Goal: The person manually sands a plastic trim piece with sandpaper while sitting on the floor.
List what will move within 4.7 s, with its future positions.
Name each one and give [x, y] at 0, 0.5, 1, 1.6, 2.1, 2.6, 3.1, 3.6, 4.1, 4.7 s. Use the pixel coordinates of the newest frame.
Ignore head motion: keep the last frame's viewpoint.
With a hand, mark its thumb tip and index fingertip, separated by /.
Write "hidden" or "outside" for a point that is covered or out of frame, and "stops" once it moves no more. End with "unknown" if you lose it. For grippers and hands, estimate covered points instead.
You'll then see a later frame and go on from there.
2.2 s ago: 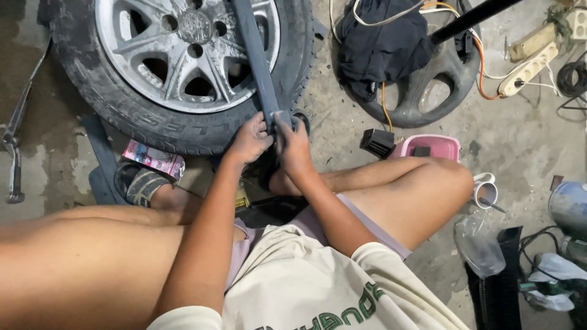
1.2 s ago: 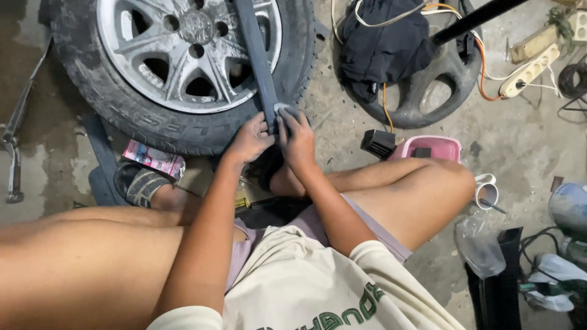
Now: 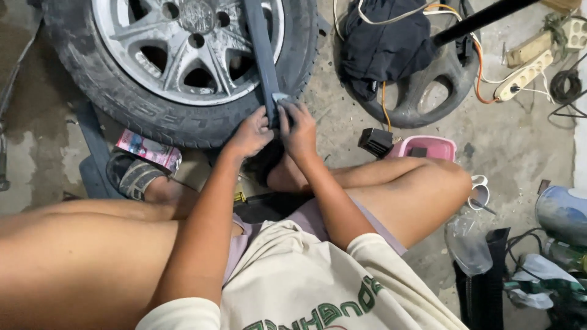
long gray plastic trim piece: [262, 44] [261, 46] [265, 45] [267, 46] [266, 44] [268, 55] stops
gray sandpaper block: [283, 103] [286, 108] [281, 117] [290, 107] [277, 109] [292, 105] [283, 109] [280, 111] [276, 110] [295, 112]
right hand: [280, 113]/[278, 107] [280, 117]/[279, 112] [280, 123]/[280, 119] [280, 116]/[280, 114] [274, 119]/[274, 115] [284, 115]/[286, 112] [276, 121]/[278, 117] [274, 123]/[277, 120] [275, 119]/[276, 117] [290, 118]/[292, 115]

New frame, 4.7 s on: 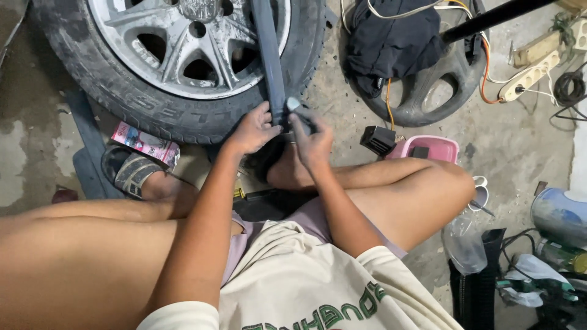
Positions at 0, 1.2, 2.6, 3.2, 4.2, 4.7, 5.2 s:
long gray plastic trim piece: [268, 41] [266, 41] [254, 62] [255, 63] [258, 62] [260, 65] [260, 68]
gray sandpaper block: [297, 108] [288, 112] [274, 117] [276, 121] [279, 124] [278, 128] [277, 110]
left hand: [281, 129]/[283, 105] [282, 130]/[281, 106] [262, 75]/[248, 33] [258, 77]/[244, 34] [261, 78]/[244, 37] [263, 77]/[239, 35] [264, 81]/[242, 47]
right hand: [291, 115]/[294, 111] [284, 120]/[285, 107] [270, 138]/[270, 115] [271, 137]/[269, 117] [275, 137]/[273, 120] [273, 142]/[270, 124] [272, 125]/[271, 106]

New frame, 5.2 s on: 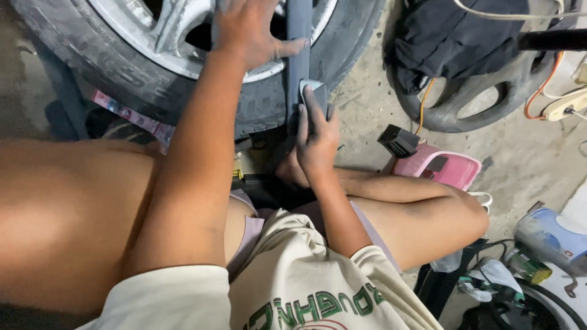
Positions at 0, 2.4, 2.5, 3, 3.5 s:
long gray plastic trim piece: [299, 27] hidden [283, 23] [299, 16] [297, 16]
gray sandpaper block: [314, 95] [322, 115] [324, 113] [311, 99] [305, 113]
right hand: [302, 112]/[307, 89] [311, 126]/[317, 105] [313, 127]/[319, 105] [300, 117]/[306, 93] [295, 128]/[299, 102]

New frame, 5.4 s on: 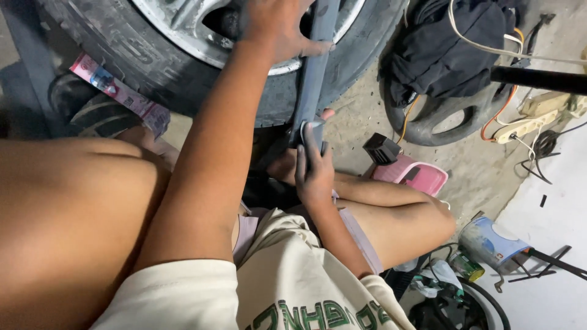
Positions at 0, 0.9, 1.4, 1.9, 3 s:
long gray plastic trim piece: [321, 39] [316, 29] [320, 27] [318, 26] hidden
gray sandpaper block: [313, 135] [320, 91] [324, 89] [313, 114] [313, 98]
left hand: [325, 44]/outside [323, 29]/[300, 4] [325, 33]/outside [323, 30]/outside unknown
right hand: [300, 152]/[307, 128] [307, 111]/[315, 85] [309, 110]/[318, 83] [302, 128]/[309, 103] [303, 118]/[313, 91]

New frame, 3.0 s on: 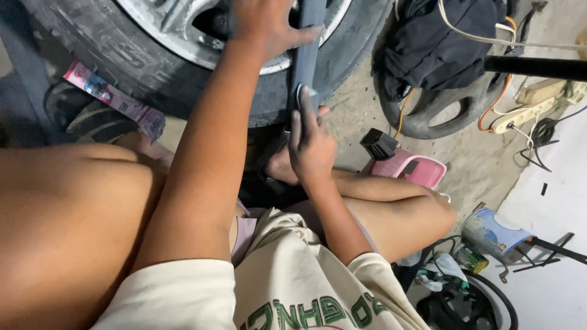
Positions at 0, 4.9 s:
gray sandpaper block: [307, 100] [336, 124]
right hand: [298, 120]/[307, 93] [249, 148]/[252, 136]

